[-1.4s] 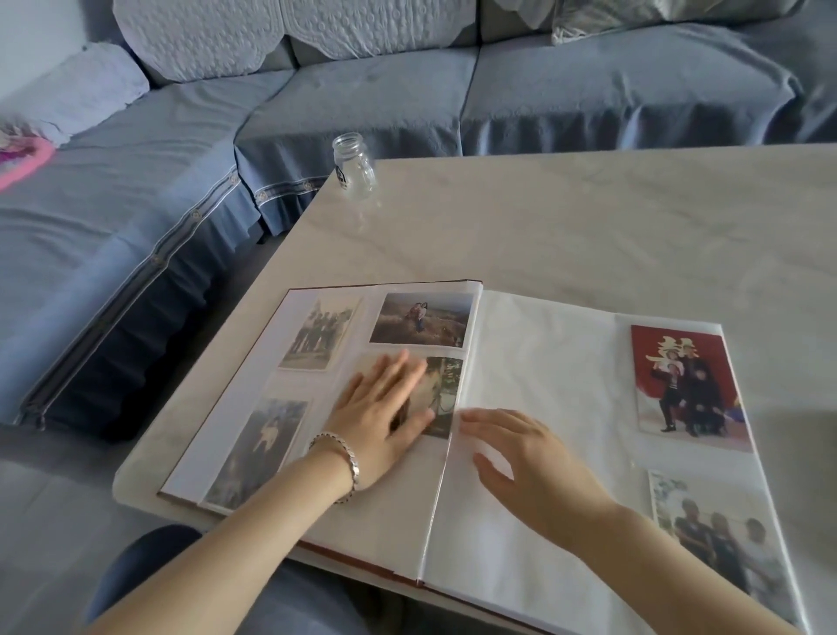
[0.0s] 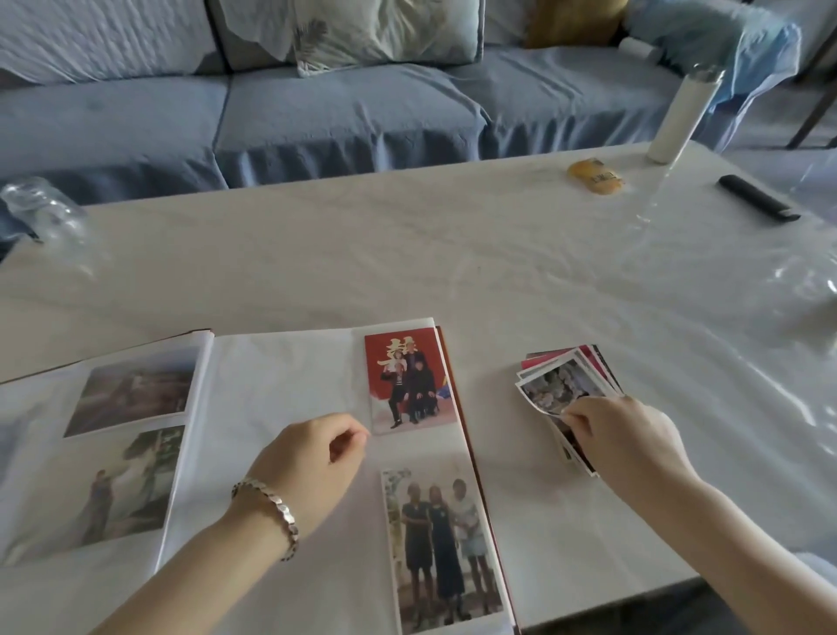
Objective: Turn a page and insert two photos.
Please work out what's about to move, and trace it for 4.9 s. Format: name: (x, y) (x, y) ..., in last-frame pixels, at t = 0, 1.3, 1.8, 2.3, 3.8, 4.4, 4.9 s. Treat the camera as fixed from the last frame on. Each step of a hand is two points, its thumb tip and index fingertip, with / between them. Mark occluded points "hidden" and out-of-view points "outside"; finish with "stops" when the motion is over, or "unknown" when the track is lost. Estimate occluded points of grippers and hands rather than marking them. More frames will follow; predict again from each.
photo of a group posing by rocks: (565, 393) (295, 506) (348, 435) (75, 468) outside outside outside
photo of a woman in a red gown: hidden hidden (358, 458) (372, 441) stops
left hand: (362, 430)/(373, 445) (292, 431)/(289, 436) (313, 407)/(291, 372) (44, 470)/outside outside outside outside
right hand: (578, 407)/(575, 426) (339, 443)/(332, 443) (397, 392)/(393, 398) (183, 438)/(171, 444) (70, 541)/(67, 486) (155, 464)/(144, 446) (152, 463)/(138, 443)

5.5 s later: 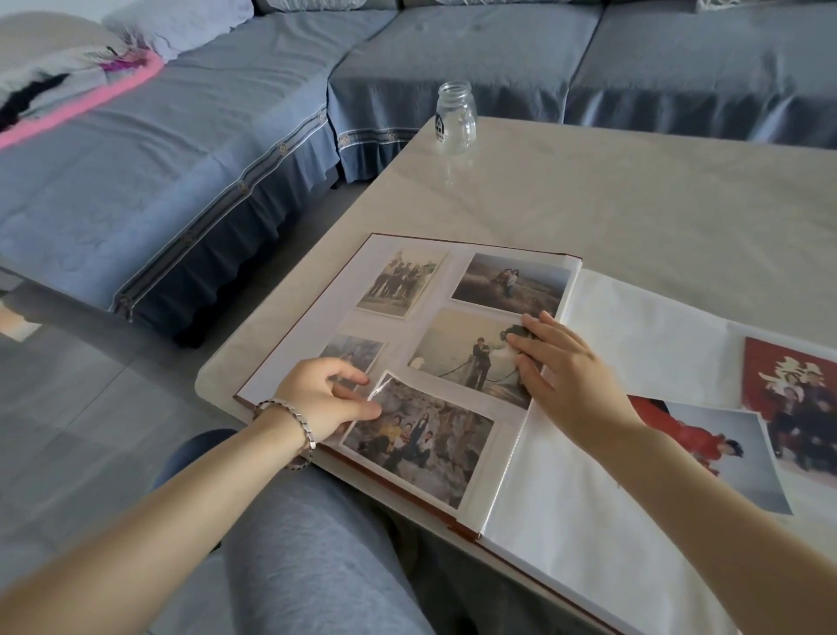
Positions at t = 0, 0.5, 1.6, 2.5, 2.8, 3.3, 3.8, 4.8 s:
photo of a woman in a red gown: (706, 452) (706, 452) (706, 452) (678, 449) (665, 483) outside outside outside
album flap with red birthday photo: (811, 491) (811, 491) (811, 491) (811, 491) (811, 491) (811, 515) (805, 502) (735, 465)
left hand: (385, 405)/(376, 376) (385, 398)/(376, 391) (377, 402)/(374, 361) (652, 419)/(631, 339) (679, 464)/(660, 408) outside outside (791, 436)/(816, 460)
right hand: (518, 354)/(506, 331) (518, 351)/(504, 329) (517, 354)/(506, 331) (750, 428)/(785, 397) (754, 468)/(769, 443) outside outside outside

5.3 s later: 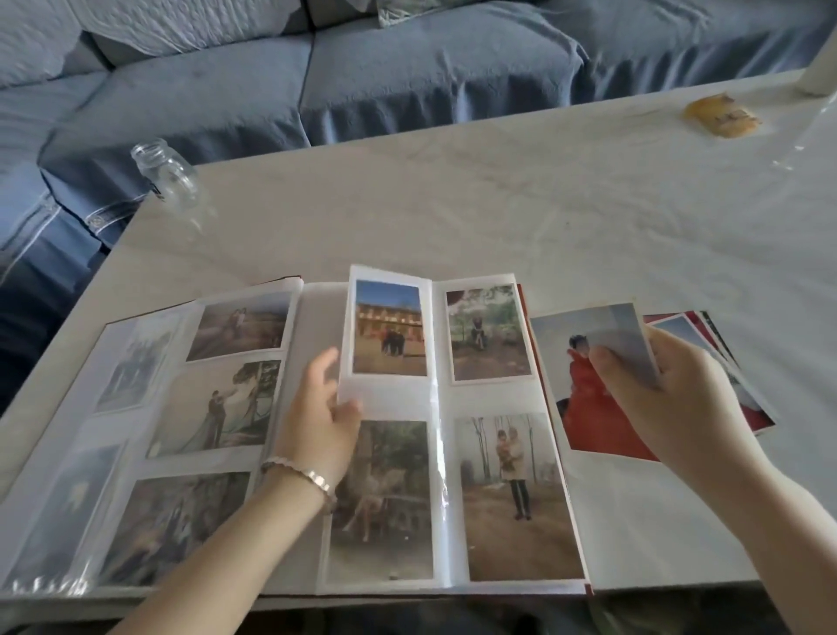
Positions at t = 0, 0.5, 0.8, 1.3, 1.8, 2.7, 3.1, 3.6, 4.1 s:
photo of a woman in a red gown: (599, 380) (637, 389) (630, 386) (627, 376) (530, 391) (452, 303) (451, 333) (442, 329) (432, 336)
album flap with outdoor photos: (500, 406) (500, 405) (476, 404) (432, 403) (385, 416) (373, 413) stops
left hand: (359, 392)/(337, 343) (545, 412)/(482, 341) (480, 374)/(468, 403) (462, 384)/(423, 405) (371, 402)/(403, 367) (387, 355)/(362, 301) (386, 357)/(361, 305) (385, 356)/(360, 305) (382, 350)/(375, 311)
right hand: (591, 345)/(581, 353) (630, 349)/(612, 356) (620, 351)/(605, 358) (618, 340)/(614, 355) (537, 361)/(531, 370) (471, 298)/(492, 336) (459, 323)/(464, 346) (455, 326)/(475, 352) (430, 333)/(442, 349)

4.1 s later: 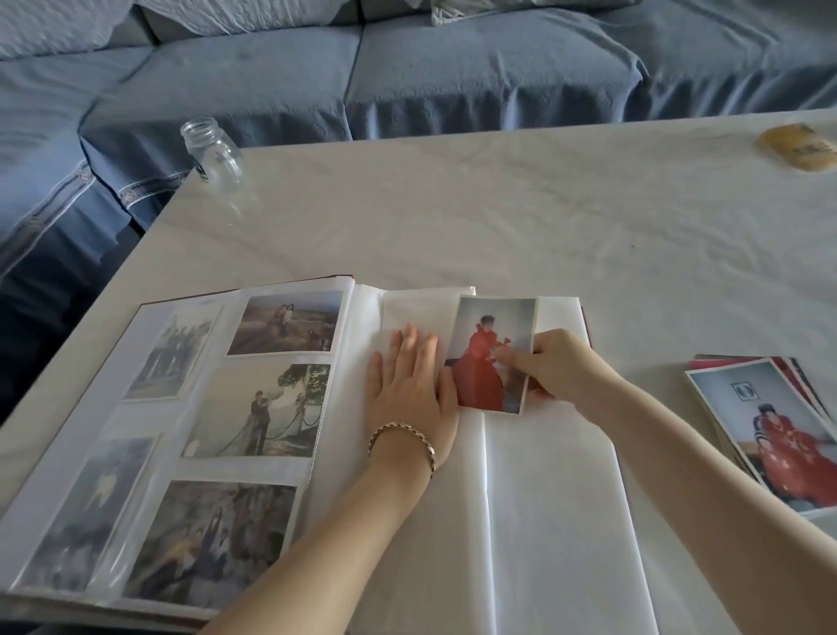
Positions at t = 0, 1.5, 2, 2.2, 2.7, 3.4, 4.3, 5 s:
photo of a woman in a red gown: (489, 355) (426, 354) stops
photo of two people in red outfits: (769, 433) (769, 433) (769, 433) (769, 433) (780, 423) (568, 455) (578, 447) (528, 499)
left hand: (441, 366)/(430, 321) (457, 424)/(399, 339) (443, 411)/(438, 359) (433, 413)/(474, 359) (463, 406)/(480, 376) (524, 408)/(506, 417) (469, 469)/(446, 408) (460, 460)/(445, 483)
right hand: (488, 352)/(497, 369) (463, 363)/(467, 370) (575, 372)/(565, 362) (690, 395)/(710, 370) (748, 432)/(751, 455) (576, 449)/(603, 376) (597, 433)/(596, 452) (555, 476)/(550, 487)

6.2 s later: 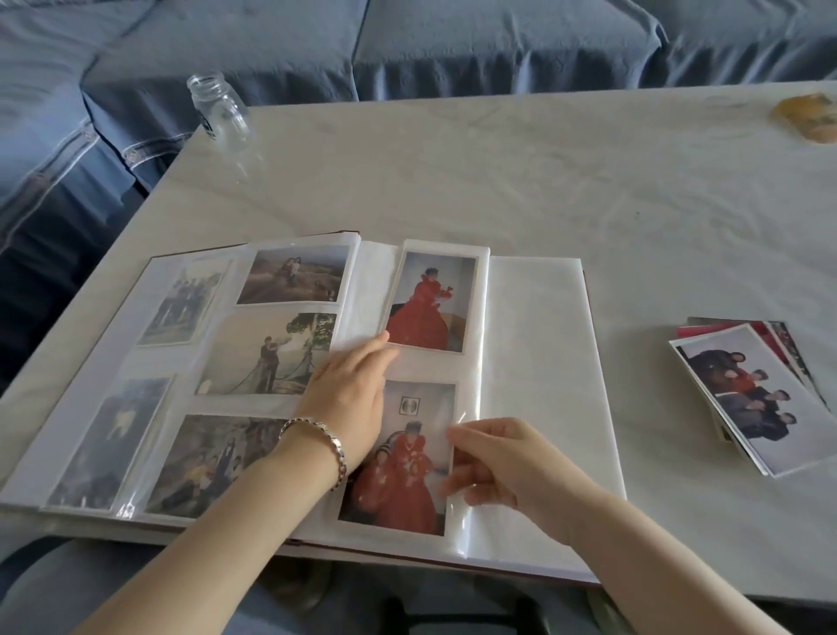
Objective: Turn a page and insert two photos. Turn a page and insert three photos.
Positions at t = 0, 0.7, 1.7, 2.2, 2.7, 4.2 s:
photo of two people in red outfits: (402, 457) (440, 464) hidden hidden hidden hidden
family portrait photo with pale background: (756, 398) (756, 398) (756, 398) (739, 376) (691, 332) (529, 283)
album flap with red birthday photo: hidden hidden (474, 387) (552, 399) (563, 398) (559, 392)
album flap with outdoor photos: (418, 376) (439, 376) (489, 388) hidden hidden hidden
left hand: (371, 374)/(395, 340) (403, 351)/(378, 329) (502, 336)/(514, 326) (593, 376)/(583, 343) (589, 321)/(605, 360) (437, 362)/(406, 330)
right hand: (434, 425)/(422, 452) (471, 441)/(481, 438) (594, 386)/(588, 393) (699, 390)/(719, 365) (736, 352)/(709, 336) (571, 290)/(560, 271)

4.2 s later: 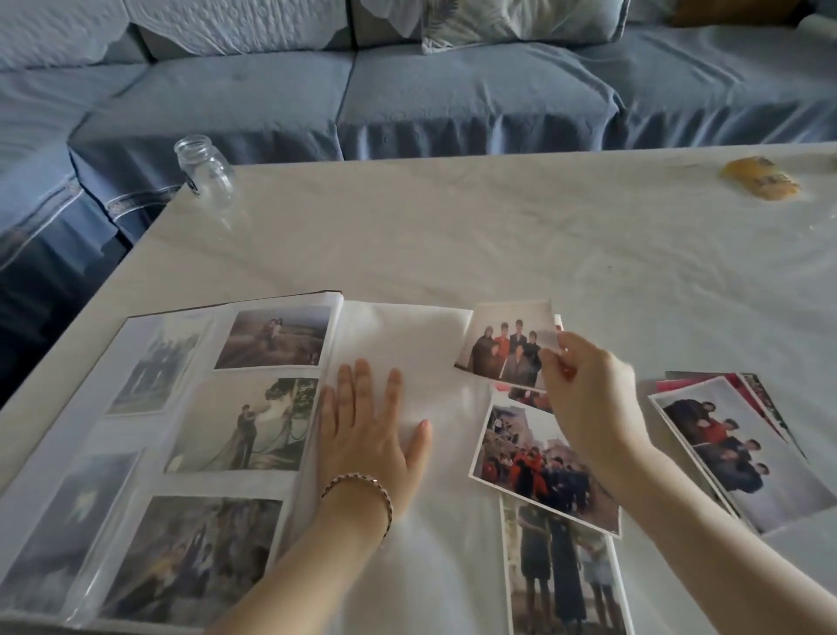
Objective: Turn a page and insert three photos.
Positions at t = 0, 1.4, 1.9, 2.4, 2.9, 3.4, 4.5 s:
family portrait photo with pale background: (509, 343) (404, 348) (398, 347) stops
photo of an outdoor crowd in red and black: (547, 465) (547, 465) (547, 465) (547, 465) (544, 460) (592, 408) (436, 442)
left hand: (420, 425)/(389, 389) (413, 422)/(388, 388) (414, 421)/(388, 391) (416, 420)/(393, 391) (416, 423)/(397, 397) (423, 427)/(395, 371) (378, 504)/(344, 386)
right hand: (550, 351)/(539, 331) (461, 351)/(455, 355) (443, 341)/(453, 351) (462, 344)/(465, 336) (558, 466)/(581, 405) (638, 403)/(636, 391) (462, 420)/(474, 415)

